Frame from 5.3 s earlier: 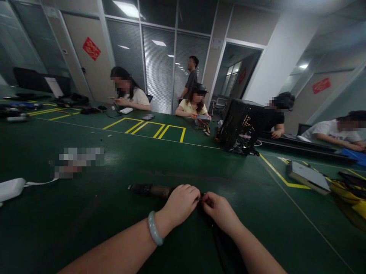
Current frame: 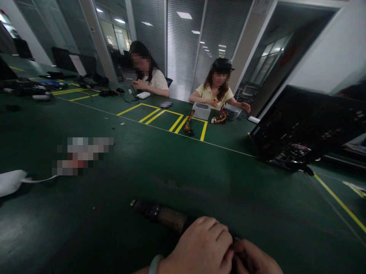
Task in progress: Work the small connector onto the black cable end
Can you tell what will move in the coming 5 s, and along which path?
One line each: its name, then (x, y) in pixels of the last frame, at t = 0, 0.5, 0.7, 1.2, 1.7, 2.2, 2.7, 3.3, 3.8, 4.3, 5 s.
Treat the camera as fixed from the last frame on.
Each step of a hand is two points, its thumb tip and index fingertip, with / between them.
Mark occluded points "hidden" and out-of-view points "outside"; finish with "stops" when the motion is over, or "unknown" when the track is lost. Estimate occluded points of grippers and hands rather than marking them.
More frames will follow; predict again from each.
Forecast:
black cable with connector: hidden hidden hidden (234, 243) outside outside outside stops
left hand: (233, 256)/(228, 245) (234, 258)/(227, 250) (234, 259)/(229, 248) (229, 251)/(230, 245) (233, 256)/(235, 253) (232, 256)/(234, 251) (229, 262)/(233, 254) (230, 264)/(233, 257) (224, 258)/(232, 253) (227, 255)/(230, 251) (228, 256)/(231, 248)

